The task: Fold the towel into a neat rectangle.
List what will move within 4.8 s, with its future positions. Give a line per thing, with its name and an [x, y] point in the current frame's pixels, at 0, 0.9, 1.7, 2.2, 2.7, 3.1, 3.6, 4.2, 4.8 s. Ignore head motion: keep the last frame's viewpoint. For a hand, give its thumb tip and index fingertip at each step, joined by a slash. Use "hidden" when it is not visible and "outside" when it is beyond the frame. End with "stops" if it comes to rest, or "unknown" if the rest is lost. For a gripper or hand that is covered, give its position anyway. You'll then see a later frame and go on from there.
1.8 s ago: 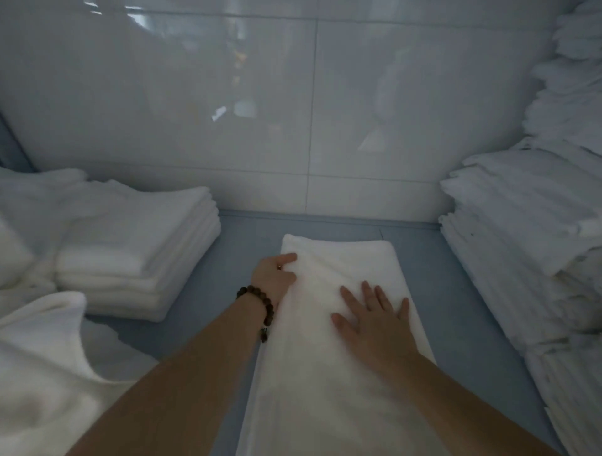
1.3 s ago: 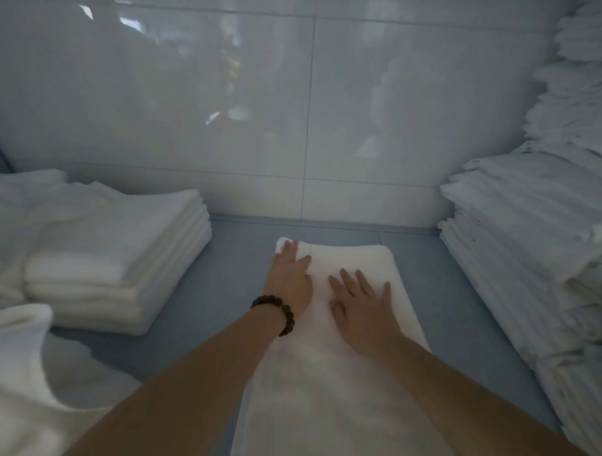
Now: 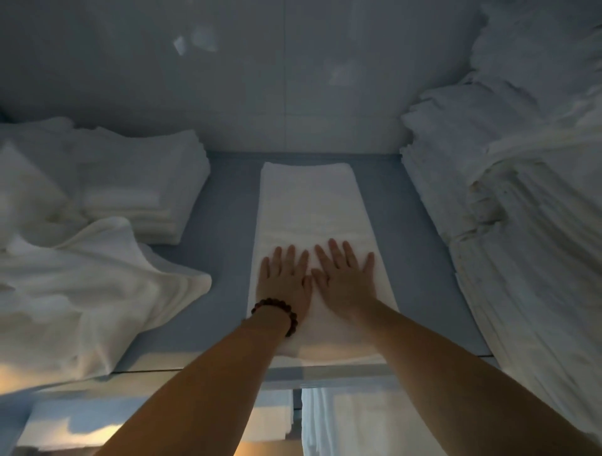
white towel: [315, 249] [318, 254] [324, 294] [324, 410] outside [351, 430] [318, 339] [308, 326] [306, 319]
left hand: [307, 271]/[304, 245] [323, 376]/[303, 315] [260, 410]/[289, 365] outside outside [204, 370]/[205, 327] [230, 265]/[240, 254] [245, 267]/[253, 237] [278, 286]/[270, 259]
right hand: [317, 267]/[319, 243] [344, 341]/[348, 302] [417, 455]/[384, 395] outside outside [490, 363]/[481, 340] [380, 256]/[381, 256] [356, 260]/[360, 245] [329, 287]/[339, 261]

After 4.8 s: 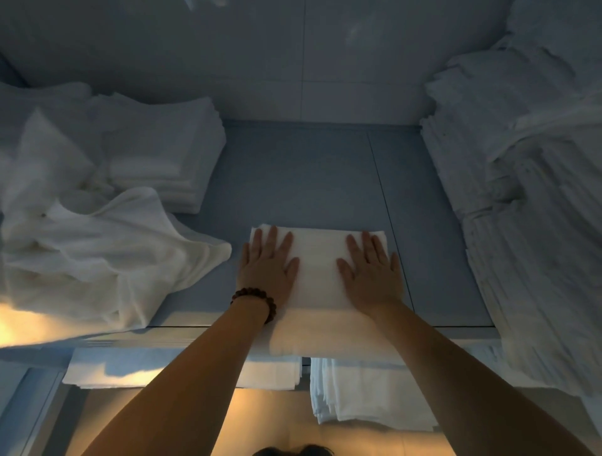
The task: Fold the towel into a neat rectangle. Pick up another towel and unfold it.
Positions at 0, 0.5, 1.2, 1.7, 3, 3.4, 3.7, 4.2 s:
white towel: [320, 287] [315, 273] [329, 256] [378, 206] [394, 191] stops
left hand: [294, 256]/[286, 231] [311, 291]/[300, 257] [324, 279]/[312, 245] [383, 221]/[366, 195] [357, 256]/[347, 229] [301, 270]/[282, 241] [237, 288]/[210, 257] [38, 335]/[5, 306]
right hand: [342, 259]/[352, 234] [321, 280]/[326, 252] [333, 268]/[340, 239] [385, 213]/[386, 192] [414, 245]/[414, 227] [394, 272]/[397, 247] [334, 271]/[336, 242] [150, 309]/[153, 274]

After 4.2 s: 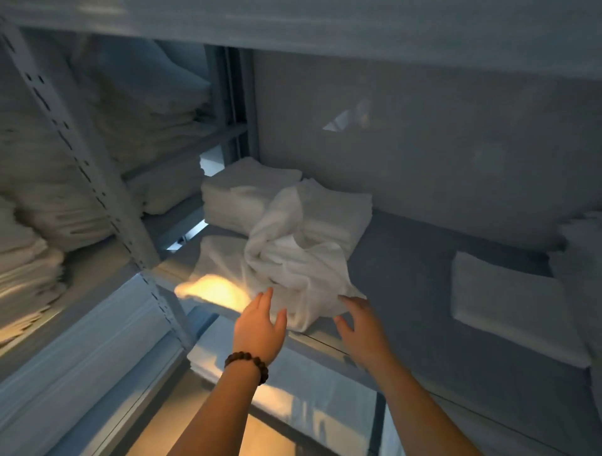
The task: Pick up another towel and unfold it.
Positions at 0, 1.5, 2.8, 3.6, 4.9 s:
white towel with label: [306, 273] [290, 255] [320, 200] [373, 165] [396, 314]
left hand: [284, 305]/[269, 284] [237, 249]/[256, 230] [313, 170]/[318, 163] [324, 150]/[319, 142] [356, 269]/[344, 259]
right hand: [336, 315]/[338, 296] [322, 248]/[317, 237] [319, 204]/[356, 175] [417, 135]/[411, 119] [500, 283]/[490, 271]

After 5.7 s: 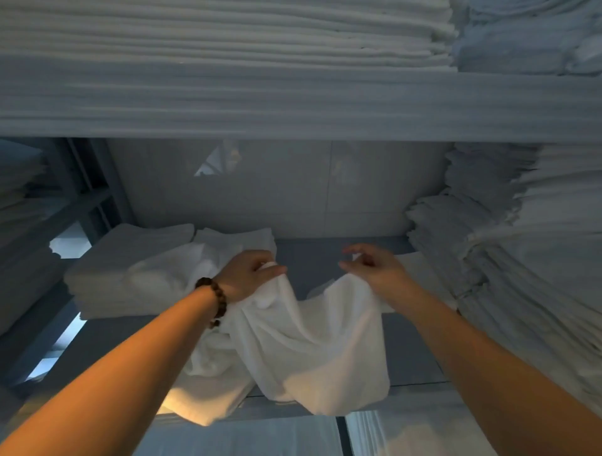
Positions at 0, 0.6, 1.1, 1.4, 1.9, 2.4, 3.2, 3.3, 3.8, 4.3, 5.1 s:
white towel with label: [315, 343] [305, 352] [318, 355] [303, 338] [299, 347] [280, 333] [272, 336] [268, 337] [276, 340] [271, 364] [241, 374]
left hand: [284, 264]/[262, 275] [264, 258]/[264, 268] [314, 287]/[311, 273] [279, 255]/[276, 257] [297, 279]/[293, 261] [244, 242]/[240, 244] [240, 250]/[235, 253] [230, 248]/[225, 250] [246, 265]/[241, 256] [264, 284]/[263, 267] [240, 263]/[250, 256]
right hand: [340, 263]/[342, 253] [325, 304]/[327, 283] [311, 283]/[309, 280] [318, 285]/[324, 287] [289, 275]/[290, 272] [300, 295]/[307, 298] [288, 293]/[297, 293] [301, 292]/[308, 299] [283, 270]/[292, 279] [252, 294]/[244, 290] [249, 289]/[245, 280]

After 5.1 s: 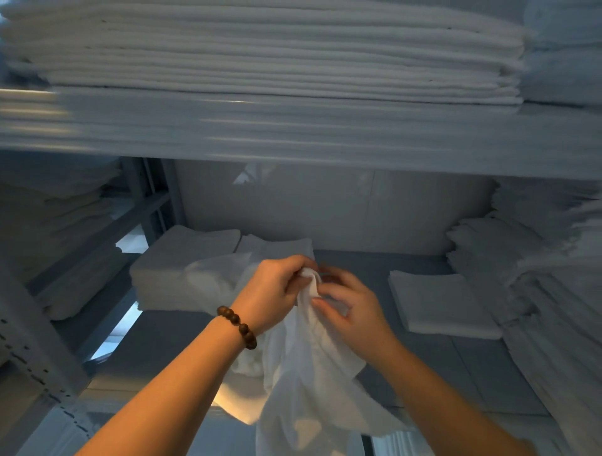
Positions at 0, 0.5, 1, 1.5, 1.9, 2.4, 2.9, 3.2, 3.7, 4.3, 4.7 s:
white towel with label: [306, 376] [345, 412] outside outside outside outside outside outside outside outside outside
left hand: [307, 273]/[316, 267] [345, 265]/[357, 263] [248, 280]/[266, 271] outside/[19, 237] [14, 283]/[44, 282] outside outside outside [41, 368]/[56, 358] [133, 385]/[147, 398] [263, 390]/[271, 375]
right hand: [313, 298]/[309, 289] [353, 317]/[345, 313] [336, 440]/[332, 417] outside outside/[173, 450] outside/[231, 450] [344, 382]/[346, 388] [379, 355]/[383, 356] [425, 355]/[426, 357] [466, 353]/[467, 365] [403, 376]/[400, 377]

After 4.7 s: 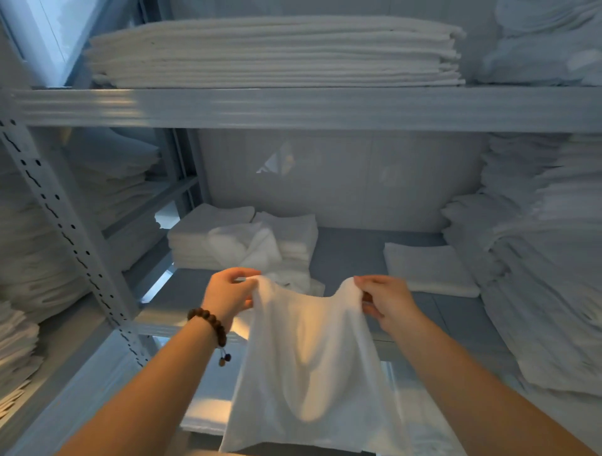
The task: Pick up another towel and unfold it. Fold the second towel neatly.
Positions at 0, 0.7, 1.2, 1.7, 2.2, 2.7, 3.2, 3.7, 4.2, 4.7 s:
white towel with label: [310, 367] [307, 383] [296, 346] [307, 323] [326, 333] [348, 300] [359, 294] [352, 292] [353, 300] [354, 298]
left hand: [255, 283]/[260, 275] [317, 297]/[314, 289] [289, 257]/[296, 253] [244, 252]/[248, 250] [279, 267]/[280, 265] [313, 239]/[313, 236] [325, 221]/[325, 220] [324, 232]/[326, 225] [357, 290]/[351, 276] [354, 275]/[350, 263]
right hand: [353, 280]/[352, 283] [326, 282]/[311, 297] [352, 335]/[353, 316] [372, 269]/[371, 264] [395, 280]/[403, 280] [412, 246]/[413, 245] [403, 227]/[402, 225] [383, 239]/[383, 233] [356, 283]/[358, 272] [355, 271]/[358, 261]

